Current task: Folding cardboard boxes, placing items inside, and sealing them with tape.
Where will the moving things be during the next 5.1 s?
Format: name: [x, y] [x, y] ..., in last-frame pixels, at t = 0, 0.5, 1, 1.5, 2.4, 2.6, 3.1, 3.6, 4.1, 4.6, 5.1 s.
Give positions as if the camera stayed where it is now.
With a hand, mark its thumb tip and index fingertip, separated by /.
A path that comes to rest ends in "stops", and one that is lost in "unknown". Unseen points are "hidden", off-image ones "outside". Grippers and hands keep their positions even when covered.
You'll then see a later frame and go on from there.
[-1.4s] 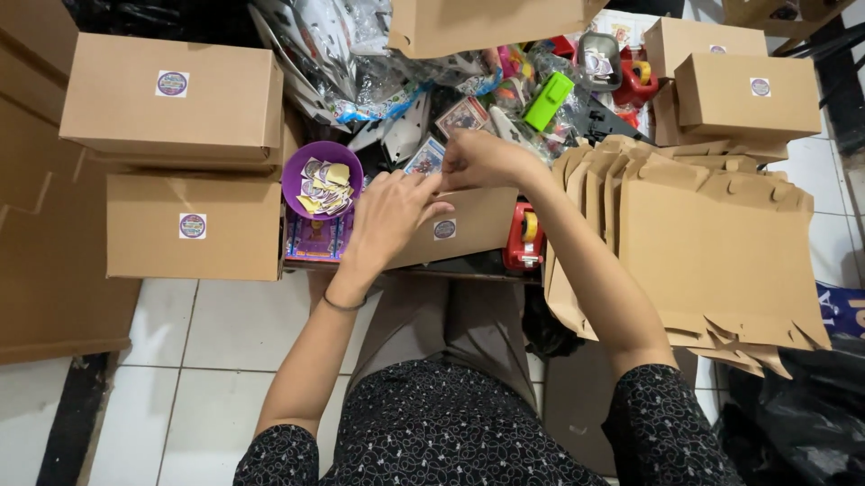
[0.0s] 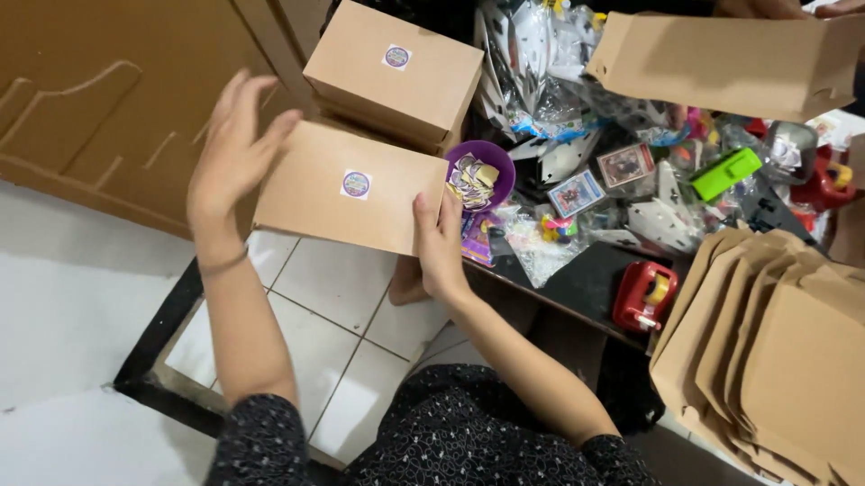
closed brown cardboard box with round sticker: [354, 188] [363, 178] [365, 169] [348, 172] [346, 172] [347, 170] stops
left hand: [299, 124]/[282, 94] [308, 145]/[296, 137] [309, 124]/[306, 122] [241, 178]/[201, 186] [317, 168]/[256, 178] [313, 168]/[270, 165] [311, 155]/[284, 149] [307, 120]/[318, 102] [322, 111]/[313, 122] [323, 110]/[311, 120] [321, 109]/[310, 114]
right hand: [420, 198]/[430, 178] [420, 192]/[449, 159] [413, 191]/[436, 162] [391, 187]/[428, 135] [359, 167]/[353, 133] [387, 180]/[386, 144] [394, 220]/[429, 183] [401, 213]/[431, 178] [401, 211]/[427, 175] [400, 208]/[427, 172] [462, 217]/[457, 195]

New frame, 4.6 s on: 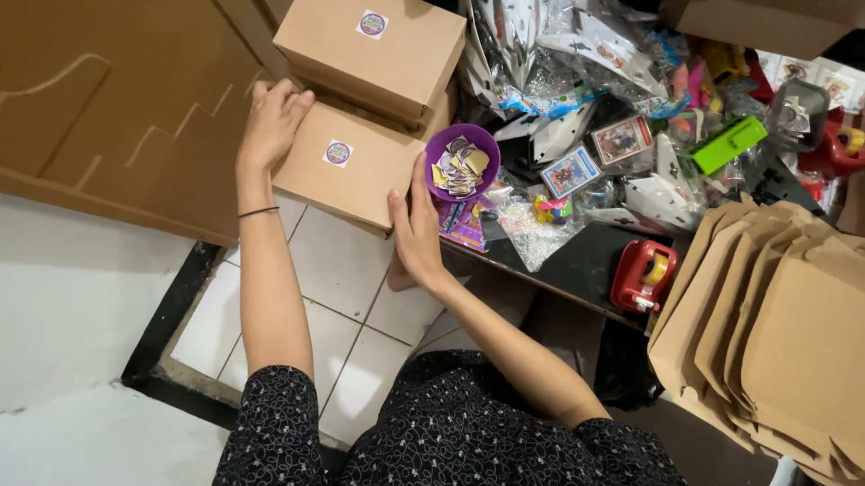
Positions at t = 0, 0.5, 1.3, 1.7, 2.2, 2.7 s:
closed brown cardboard box with round sticker: [343, 158] [344, 158] [343, 157] [342, 157] [334, 153] [324, 147]
left hand: [308, 96]/[298, 107] [307, 95]/[296, 101] [305, 94]/[292, 99] [290, 85]/[267, 70] [224, 191]/[210, 198] [289, 175]/[263, 185]
right hand: [394, 196]/[421, 157] [460, 201]/[454, 179] [445, 214]/[441, 200] [450, 216]/[445, 187] [413, 208]/[440, 152] [372, 194]/[403, 145]

